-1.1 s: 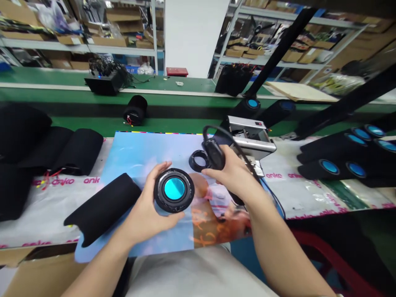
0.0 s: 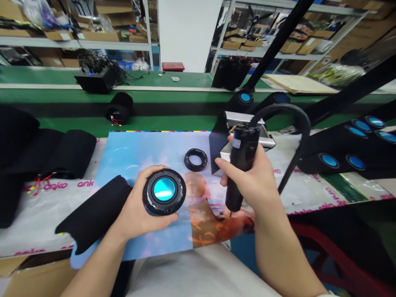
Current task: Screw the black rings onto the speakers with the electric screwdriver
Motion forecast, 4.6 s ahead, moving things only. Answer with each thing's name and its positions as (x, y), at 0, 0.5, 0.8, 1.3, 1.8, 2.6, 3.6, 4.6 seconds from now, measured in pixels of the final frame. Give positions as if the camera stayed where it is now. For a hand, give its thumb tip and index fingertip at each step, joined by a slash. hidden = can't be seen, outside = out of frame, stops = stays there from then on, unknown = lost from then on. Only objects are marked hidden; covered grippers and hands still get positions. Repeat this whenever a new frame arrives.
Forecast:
black electric screwdriver: (240, 167) (197, 163) (220, 166) (204, 172) (201, 181) (193, 184) (195, 183) (355, 111)
black speaker with blue end: (165, 192) (166, 192) (167, 191) (168, 192) (168, 192) (167, 192) (167, 195) (226, 186)
black plastic ring: (196, 158) (188, 158) (194, 154) (169, 189) (169, 189) (169, 189) (171, 192) (219, 186)
left hand: (177, 212)/(163, 169) (177, 212)/(163, 170) (180, 217)/(164, 168) (182, 222)/(165, 164) (184, 221)/(166, 166) (187, 223)/(167, 167) (195, 228)/(161, 167) (238, 200)/(226, 164)
right hand: (213, 159)/(227, 142) (187, 165)/(195, 155) (190, 176)/(196, 148) (179, 208)/(166, 158) (181, 201)/(183, 167) (177, 207)/(179, 174) (176, 207)/(181, 179) (318, 115)/(301, 116)

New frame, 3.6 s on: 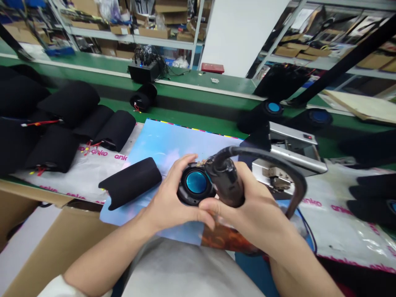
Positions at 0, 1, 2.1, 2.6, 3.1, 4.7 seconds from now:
black electric screwdriver: (226, 181) outside hidden hidden hidden hidden
black speaker with blue end: (196, 184) (258, 195) (260, 193) (261, 195) (261, 194) (245, 193)
black plastic ring: (196, 183) (266, 195) (267, 193) (269, 195) (269, 195) hidden
left hand: (218, 222)/(195, 157) (268, 213)/(263, 172) (267, 213)/(265, 172) (272, 215)/(267, 173) (272, 215)/(266, 173) (277, 213)/(262, 183)
right hand: (202, 197)/(210, 174) outside/(392, 140) unknown

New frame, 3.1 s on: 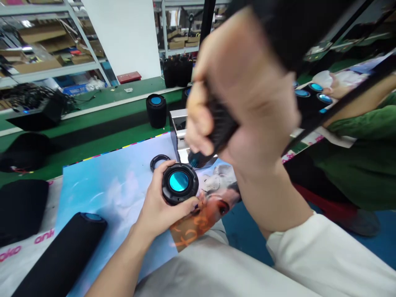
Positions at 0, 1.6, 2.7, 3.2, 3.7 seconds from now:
black electric screwdriver: hidden hidden (270, 88) (246, 86) hidden
black speaker with blue end: (180, 184) (170, 191) (180, 185) stops
left hand: (194, 195)/(177, 164) (195, 192)/(179, 172) (197, 200)/(174, 163) (199, 201)/(162, 154) (200, 201)/(164, 151)

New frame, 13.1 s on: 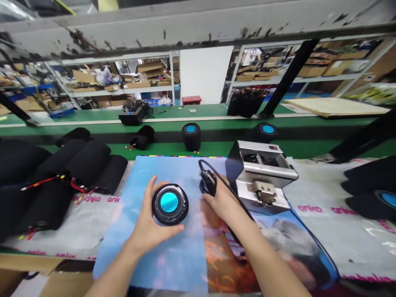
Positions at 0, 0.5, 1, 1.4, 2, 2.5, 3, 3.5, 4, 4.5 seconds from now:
black electric screwdriver: (213, 190) (222, 198) (239, 208) (241, 212) (224, 217) (251, 207) (232, 211) (227, 214) (218, 205) (344, 210)
black speaker with blue end: (170, 204) (181, 205) (185, 211) (189, 212) (197, 214) (196, 213) (198, 211) (195, 212) (198, 212) (199, 212)
black plastic ring: (206, 187) (197, 193) (206, 205) (209, 210) (200, 212) (208, 203) (198, 209) (196, 212) stops
left hand: (184, 221)/(157, 174) (200, 228)/(172, 181) (202, 248)/(188, 183) (202, 248)/(191, 182) (215, 252)/(200, 191) (214, 247)/(202, 185) (216, 248)/(196, 183) (217, 252)/(191, 178) (218, 250)/(192, 184) (216, 238)/(192, 188)
right hand: (204, 192)/(206, 176) (199, 205)/(209, 177) (209, 224)/(221, 189) (213, 229)/(221, 191) (203, 228)/(212, 192) (206, 221)/(225, 187) (202, 225)/(211, 192) (206, 226)/(215, 202) (209, 226)/(200, 196) (326, 183)/(312, 173)

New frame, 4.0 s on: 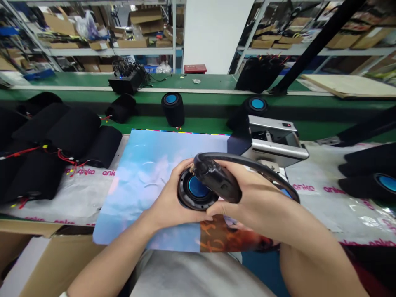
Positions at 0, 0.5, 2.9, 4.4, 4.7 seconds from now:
black electric screwdriver: (220, 181) (378, 192) hidden hidden hidden
black speaker with blue end: (198, 188) (199, 188) (241, 192) stops
black plastic ring: (198, 187) (199, 188) (241, 191) stops
left hand: (217, 223)/(192, 160) (216, 213)/(193, 164) (263, 221)/(239, 170) stops
right hand: (208, 202)/(201, 172) (371, 161)/(343, 150) unknown

